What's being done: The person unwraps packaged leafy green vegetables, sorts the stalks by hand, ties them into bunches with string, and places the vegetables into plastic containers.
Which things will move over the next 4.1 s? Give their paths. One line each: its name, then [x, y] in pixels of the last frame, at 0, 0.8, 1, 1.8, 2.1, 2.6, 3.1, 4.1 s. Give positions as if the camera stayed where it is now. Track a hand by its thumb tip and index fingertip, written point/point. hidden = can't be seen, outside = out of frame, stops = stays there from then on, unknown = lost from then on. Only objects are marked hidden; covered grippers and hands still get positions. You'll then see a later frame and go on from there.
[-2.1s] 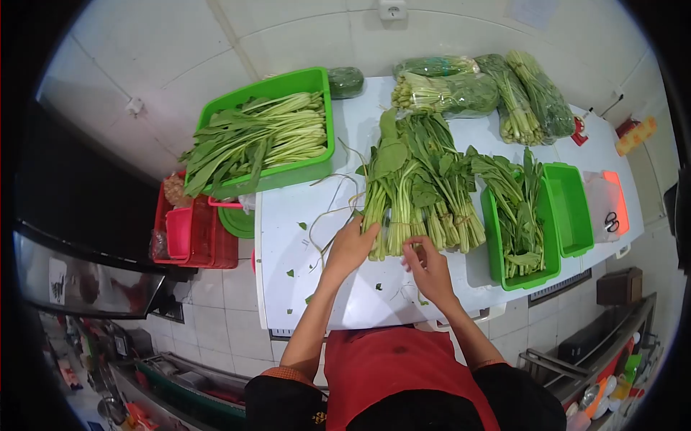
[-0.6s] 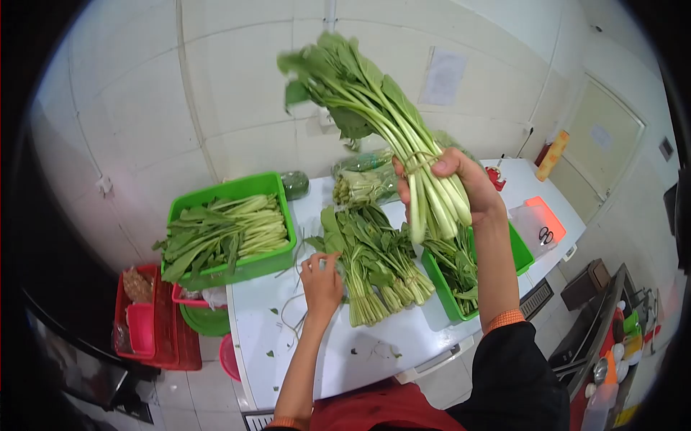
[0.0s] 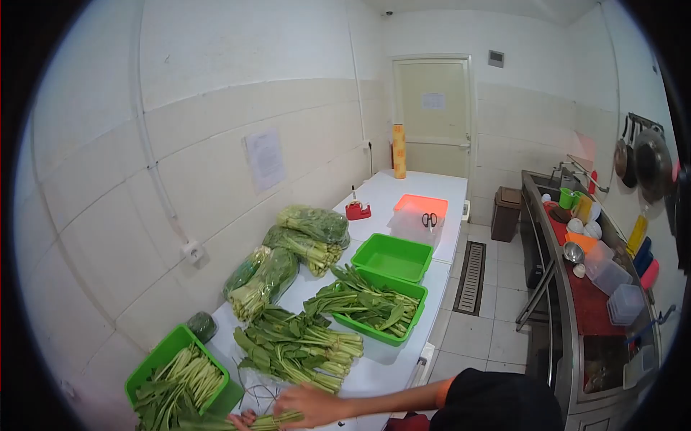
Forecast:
bunch of leafy greens with pale stalks: [221, 421] outside outside outside outside outside outside outside
left hand: [232, 413]/[236, 406] outside outside outside outside outside outside outside
right hand: [284, 421]/[277, 404] outside outside outside outside [266, 373]/[258, 366] outside outside

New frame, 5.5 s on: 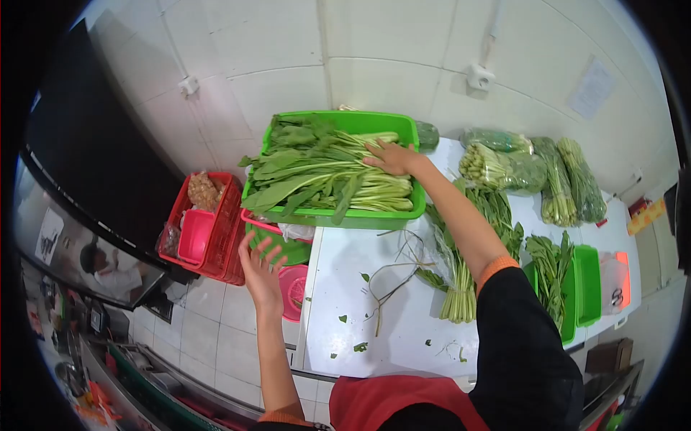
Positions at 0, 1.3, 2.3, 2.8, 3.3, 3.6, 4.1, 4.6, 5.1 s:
bunch of leafy greens with a broad leaf: hidden [500, 268] [439, 270] [366, 297] [364, 291] [351, 285] [350, 285] [348, 288] [337, 299]
thin brown string tie: hidden hidden hidden hidden [419, 332] [413, 343] [412, 332] [408, 327] [398, 308]
left hand: [242, 245]/[249, 229] [467, 340]/[468, 337] [462, 278]/[463, 251] [388, 291]/[401, 275] [361, 275]/[380, 275] [356, 273]/[369, 273] [359, 277]/[371, 275] [356, 276]/[367, 274] [331, 300]/[331, 267]
right hand: [368, 159]/[364, 135] [493, 290]/[512, 279] [482, 311]/[499, 274] [425, 318]/[430, 308] [422, 316]/[421, 313] [417, 335]/[412, 335] [423, 326]/[423, 316] [426, 313]/[425, 310] [461, 275]/[466, 256]

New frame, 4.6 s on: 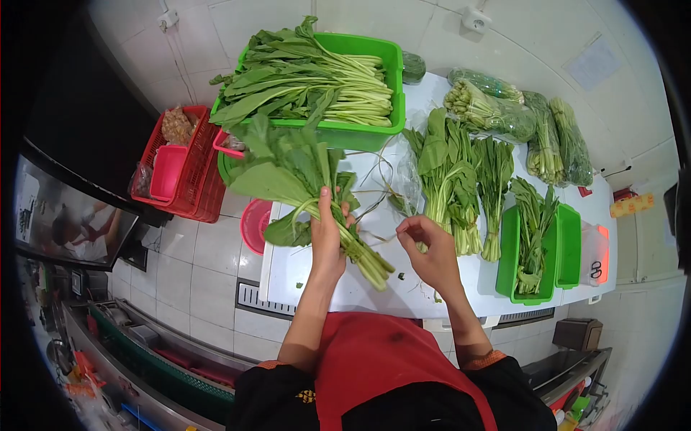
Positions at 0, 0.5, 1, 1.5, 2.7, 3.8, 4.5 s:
bunch of leafy greens with a broad leaf: [315, 201] [302, 213] [313, 207] [303, 203] [326, 206] [323, 207] [350, 221]
thin brown string tie: [380, 239] [372, 203] stops
left hand: [324, 187]/[338, 188] [295, 213]/[298, 177] [320, 198]/[321, 167] [314, 184]/[320, 191] [357, 230]/[330, 156] [349, 232]/[340, 189] [365, 239]/[374, 224]
right hand: [401, 236]/[401, 233] [442, 195]/[448, 174] [359, 247]/[362, 225] [370, 258]/[367, 249] [385, 247]/[385, 229] [370, 265]/[366, 228] [397, 169]/[394, 154]

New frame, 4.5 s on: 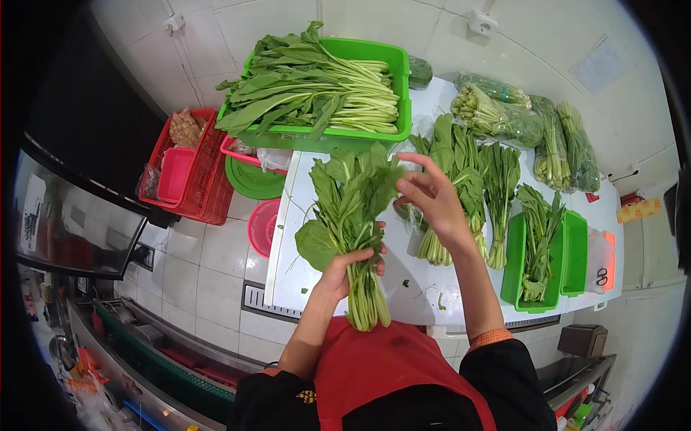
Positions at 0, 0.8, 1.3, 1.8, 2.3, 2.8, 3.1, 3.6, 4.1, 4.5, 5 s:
bunch of leafy greens with a broad leaf: [354, 228] [305, 216] [300, 199] [369, 217] [372, 227] [348, 227] [342, 223] [345, 213] [348, 226] [350, 235] [299, 212]
thin stalk with a dark leaf: [383, 185] [420, 281] [558, 223] hidden hidden hidden hidden hidden hidden hidden hidden
single light green leaf: hidden hidden hidden hidden [421, 194] [577, 207] hidden hidden hidden hidden hidden
thin stalk with a crumpled leaf: hidden hidden hidden hidden hidden hidden hidden hidden hidden [372, 243] [418, 271]
left hand: [369, 247]/[379, 232] [304, 188]/[310, 194] [329, 195]/[320, 182] [403, 246]/[388, 216] [396, 249]/[389, 226] [340, 211]/[366, 197] [312, 221]/[351, 212] [309, 225]/[363, 199] [334, 217]/[373, 210] [344, 214]/[372, 216] [291, 182]/[301, 189]
right hand: [401, 178]/[399, 162] [429, 263]/[421, 270] [560, 230]/[566, 221] [383, 236]/[389, 226] [435, 200]/[423, 204] [564, 228]/[571, 222] [471, 253]/[478, 233] [397, 271]/[405, 240] [392, 237]/[396, 221] [396, 238]/[394, 230] [458, 260]/[456, 263]

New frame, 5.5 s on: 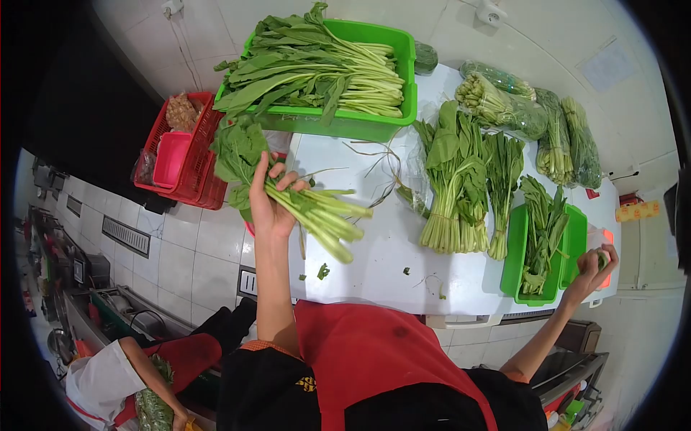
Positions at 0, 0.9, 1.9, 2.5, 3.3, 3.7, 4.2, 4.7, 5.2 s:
bunch of leafy greens with a broad leaf: [283, 194] [287, 202] [299, 221] [323, 218] [327, 214] [299, 200] [334, 201] [299, 198] [318, 198]
long curved stalk with a leaf: hidden [357, 247] [583, 259] [546, 250] hidden hidden hidden hidden hidden
left hand: [261, 154]/[272, 153] [261, 170]/[275, 161] [280, 196]/[290, 180] [310, 200]/[323, 177] [314, 185]/[319, 164] [286, 175]/[298, 163] [321, 173]/[340, 174] [287, 165]/[297, 171] [291, 172]/[310, 145]
right hand: [600, 249]/[603, 244] [389, 261]/[387, 266] [630, 270]/[628, 257] [547, 241]/[564, 232] [430, 237]/[425, 234] [561, 231]/[565, 222] [375, 255]/[378, 241] [546, 258]/[544, 245] [442, 240]/[441, 214]

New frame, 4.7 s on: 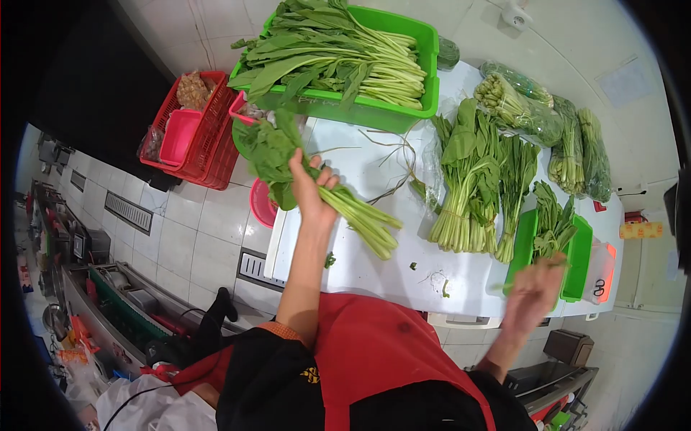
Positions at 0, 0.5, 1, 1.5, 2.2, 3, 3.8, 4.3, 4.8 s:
bunch of leafy greens with a broad leaf: [311, 183] [332, 184] [360, 161] [399, 198] [384, 211] [413, 209] [412, 207] [401, 208] [381, 212]
left hand: [301, 148]/[311, 155] [306, 155]/[328, 129] [317, 165]/[370, 152] [340, 188]/[346, 172] [314, 200]/[294, 191] [343, 233]/[351, 221] [416, 271]/[422, 258] [410, 215]/[403, 196] [362, 232]/[349, 211]
right hand: [556, 265]/[555, 252] [456, 237]/[456, 211] [378, 244]/[387, 207] [421, 259]/[403, 232] [414, 265]/[414, 240] [420, 252]/[414, 248] [426, 272]/[422, 242] [569, 229]/[580, 221] [396, 243]/[410, 217]

